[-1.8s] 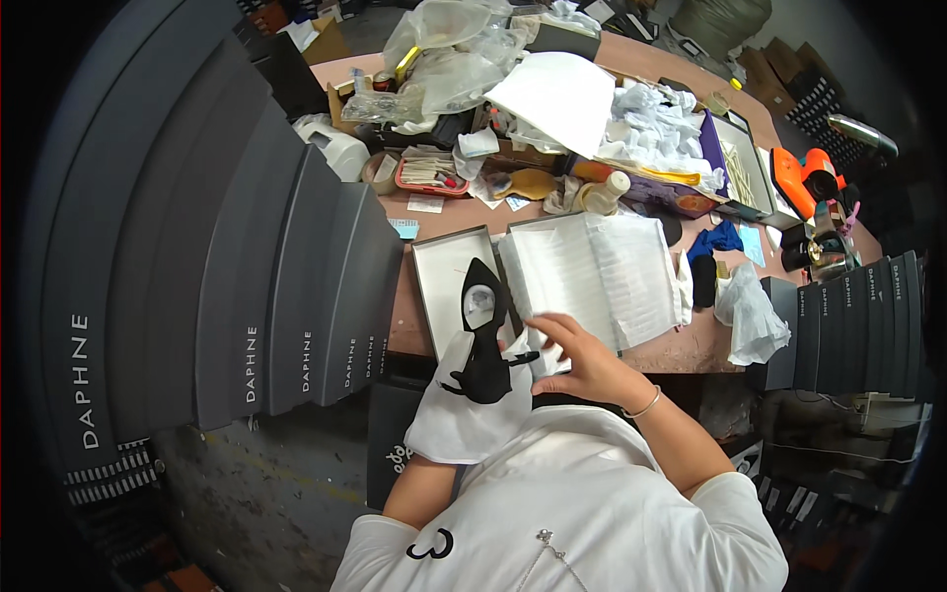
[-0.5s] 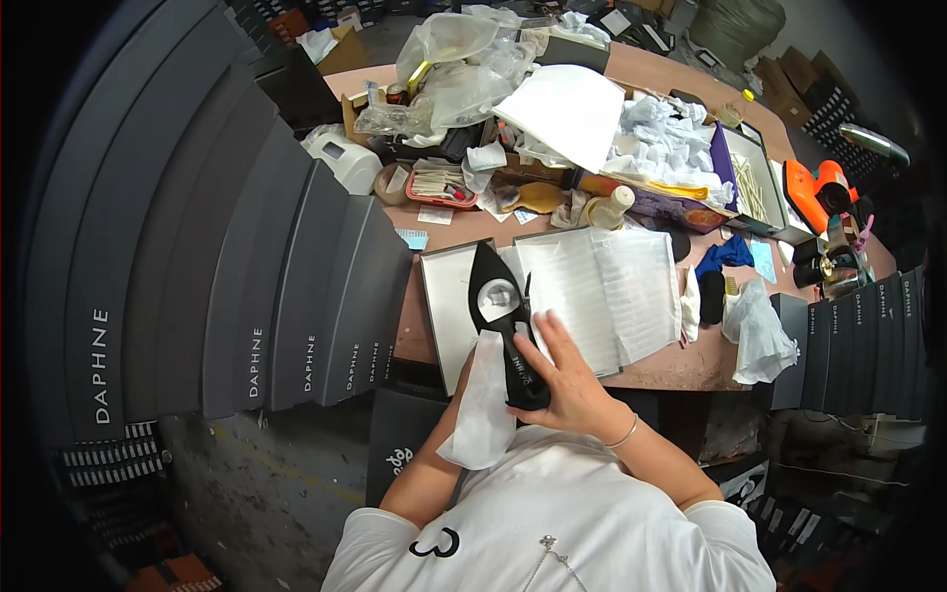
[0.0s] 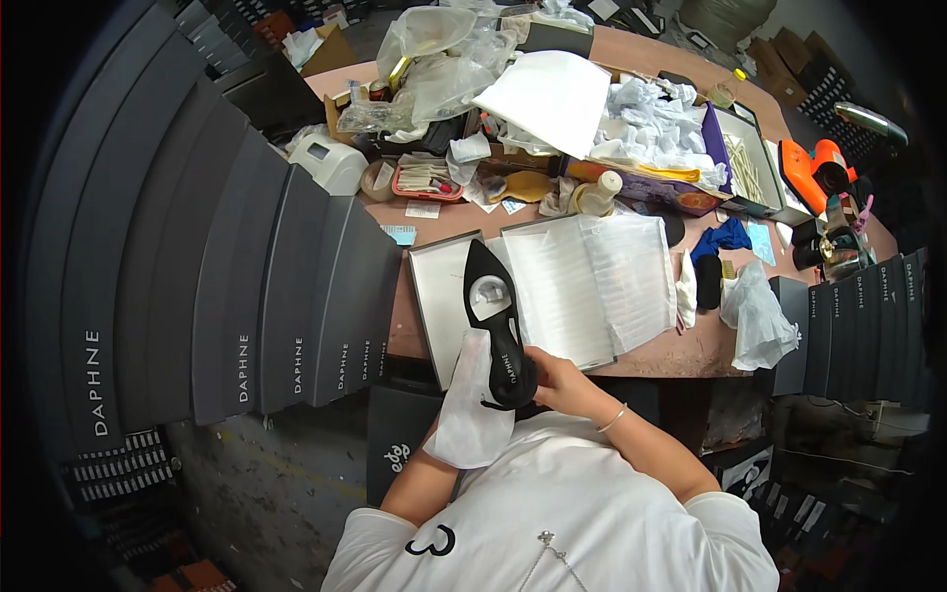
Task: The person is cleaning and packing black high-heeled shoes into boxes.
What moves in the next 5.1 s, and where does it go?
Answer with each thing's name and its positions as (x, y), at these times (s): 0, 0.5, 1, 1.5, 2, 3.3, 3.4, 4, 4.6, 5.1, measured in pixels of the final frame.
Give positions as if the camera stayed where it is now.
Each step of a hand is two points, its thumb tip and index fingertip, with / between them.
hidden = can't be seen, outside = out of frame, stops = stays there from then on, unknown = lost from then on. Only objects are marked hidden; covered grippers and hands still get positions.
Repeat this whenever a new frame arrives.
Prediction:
black high-heeled shoe: (499, 326) (506, 337) (508, 345) (506, 329) (564, 307) (560, 324) (575, 329) hidden hidden hidden
white translucent dust bag: (472, 407) (471, 417) (469, 420) (479, 407) (441, 327) (493, 297) (494, 288) (562, 303) (432, 274) (554, 279)
left hand: (495, 362)/(513, 350) (482, 353)/(516, 352) (484, 355)/(517, 357) (486, 341)/(523, 342) (403, 265)/(401, 260) (506, 291)/(501, 287) (535, 316)/(532, 306) (606, 418)/(611, 393) (439, 329)/(440, 309) (520, 380)/(535, 395)
right hand: (520, 394)/(516, 354) (527, 360)/(517, 349) (540, 380)/(515, 368) (514, 420)/(515, 343) (605, 352)/(587, 332) (631, 314)/(593, 317) (627, 324)/(587, 317) (581, 323)/(570, 297) (559, 356)/(544, 335) (569, 323)/(572, 280)

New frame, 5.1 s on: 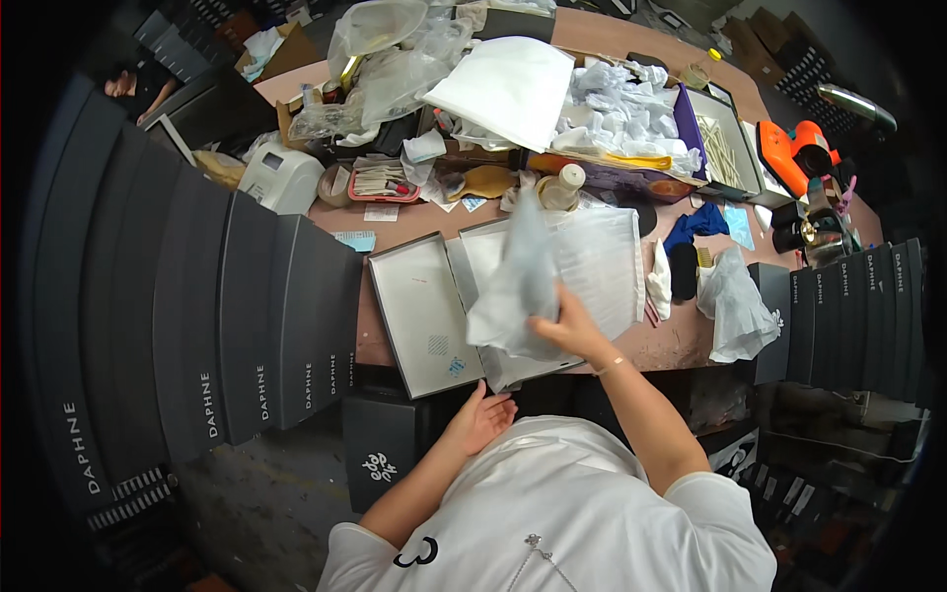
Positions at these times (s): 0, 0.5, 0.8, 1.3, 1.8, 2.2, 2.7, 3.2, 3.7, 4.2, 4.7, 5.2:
white translucent dust bag: (518, 281) (510, 325) (495, 333) (525, 335) (515, 302) (531, 290) hidden hidden hidden hidden hidden hidden
shoe wrapped in white dust bag: (737, 305) (737, 305) (737, 305) (737, 305) (737, 305) (741, 304) (659, 312) (531, 313) (534, 307) (540, 318) (540, 318) hidden
white foam lining sheet: (589, 274) (589, 274) (589, 274) (589, 274) (589, 274) (676, 292) (629, 286) (629, 286) (629, 286) (593, 297) (598, 294) (536, 318)
small blue and white desiccant packet: (457, 366) (457, 366) (457, 366) (457, 366) (457, 366) (457, 366) (457, 366) (457, 366) (457, 366) (460, 362) (541, 310) hidden
left hand: (490, 384)/(508, 397) (524, 400)/(520, 394) (540, 417)/(545, 402) (540, 360)/(531, 326) (544, 354)/(536, 308) (605, 347)/(613, 326) (602, 315)/(612, 316) (484, 309)/(458, 260) (568, 319)/(539, 300) (462, 365)/(454, 350) (510, 327)/(490, 301) (422, 352)/(420, 335)
right hand: (536, 326)/(538, 280) (528, 352)/(528, 318) (522, 363)/(524, 329) (527, 353)/(529, 318) (741, 364)/(772, 347) (767, 304)/(769, 291) (581, 408)/(574, 396) (569, 386)/(586, 328) (613, 395)/(604, 399) (620, 329)/(624, 308) (622, 313)/(621, 294) (529, 355)/(523, 309)

